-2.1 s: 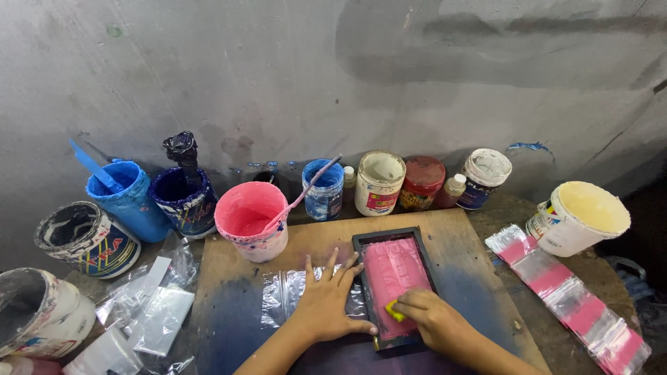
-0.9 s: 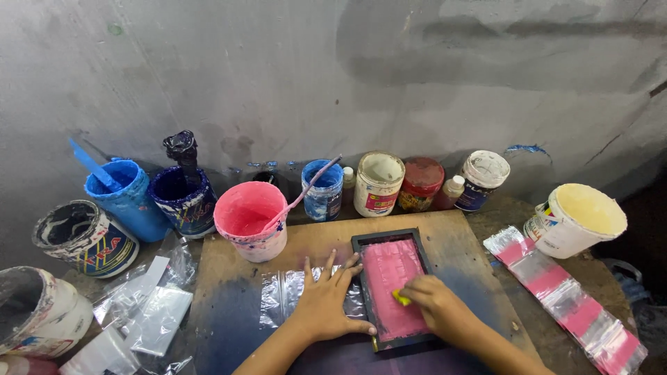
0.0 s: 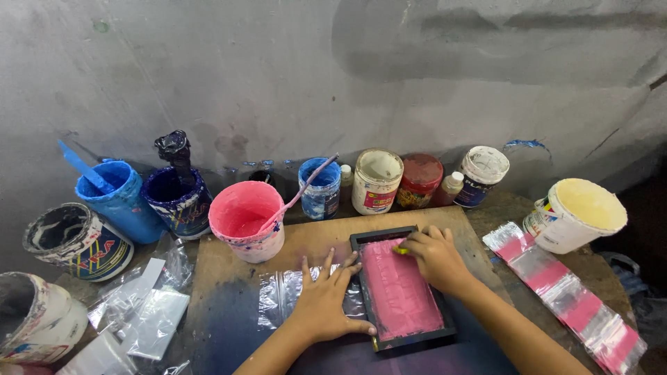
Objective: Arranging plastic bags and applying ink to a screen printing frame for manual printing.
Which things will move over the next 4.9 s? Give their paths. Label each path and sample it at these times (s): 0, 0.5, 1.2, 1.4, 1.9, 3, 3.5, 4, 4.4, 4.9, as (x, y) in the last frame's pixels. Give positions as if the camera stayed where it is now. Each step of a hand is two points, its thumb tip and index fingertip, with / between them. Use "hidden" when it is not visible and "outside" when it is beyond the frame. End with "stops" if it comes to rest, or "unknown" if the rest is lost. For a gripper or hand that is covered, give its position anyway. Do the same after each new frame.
small yellow squeegee: (401, 251) (418, 314) (391, 272) (400, 303) (398, 276) (407, 304) (371, 254) (397, 313) (407, 302) (390, 244)
right hand: (409, 248)/(399, 247) (434, 316)/(416, 310) (403, 282)/(390, 269) (413, 311)/(396, 301) (411, 276)/(397, 272) (425, 306)/(401, 310) (389, 257)/(366, 252) (411, 311)/(393, 313) (427, 304)/(402, 309) (400, 246)/(390, 241)

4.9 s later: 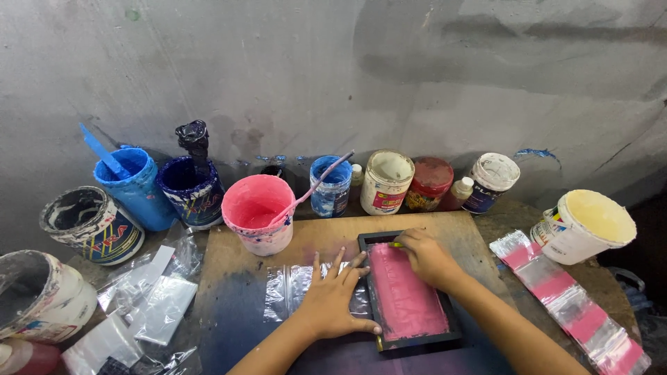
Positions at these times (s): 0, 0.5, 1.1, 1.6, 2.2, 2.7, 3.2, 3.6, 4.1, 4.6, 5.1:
small yellow squeegee: (396, 245) (407, 305) (410, 249) (412, 278) (415, 281) (400, 300) (414, 250) (406, 254) (414, 301) (416, 285) (389, 254)
right hand: (407, 247)/(396, 242) (424, 308)/(404, 302) (420, 252)/(410, 246) (425, 281)/(410, 276) (425, 282)/(407, 281) (410, 308)/(394, 298) (421, 254)/(414, 247) (418, 258)/(403, 254) (433, 310)/(409, 300) (436, 287)/(411, 289) (404, 259)/(385, 252)

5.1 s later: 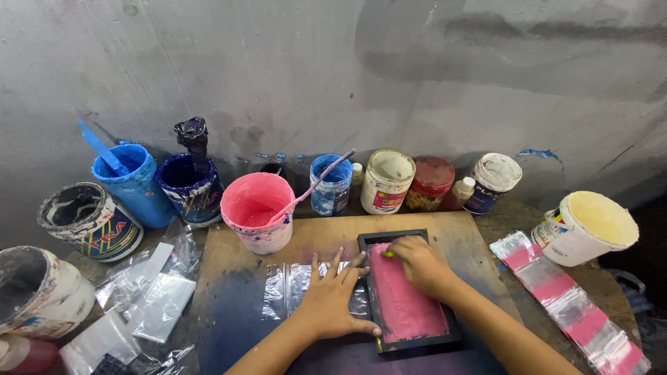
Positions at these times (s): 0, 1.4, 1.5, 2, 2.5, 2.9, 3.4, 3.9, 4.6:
small yellow squeegee: (389, 253) (388, 294) (395, 313) (403, 254) (400, 279) (414, 325) (412, 250) (411, 281) (406, 270)
left hand: (382, 334)/(367, 270) (380, 336)/(363, 257) (380, 335)/(362, 258) (381, 335)/(364, 263) (381, 335)/(365, 261) (383, 338)/(370, 265) (388, 347)/(372, 272) stops
right hand: (404, 259)/(385, 252) (409, 299)/(385, 291) (420, 314)/(392, 309) (413, 259)/(399, 256) (420, 284)/(397, 277) (425, 326)/(411, 322) (417, 254)/(409, 251) (419, 283)/(406, 280) (414, 272)/(400, 274)

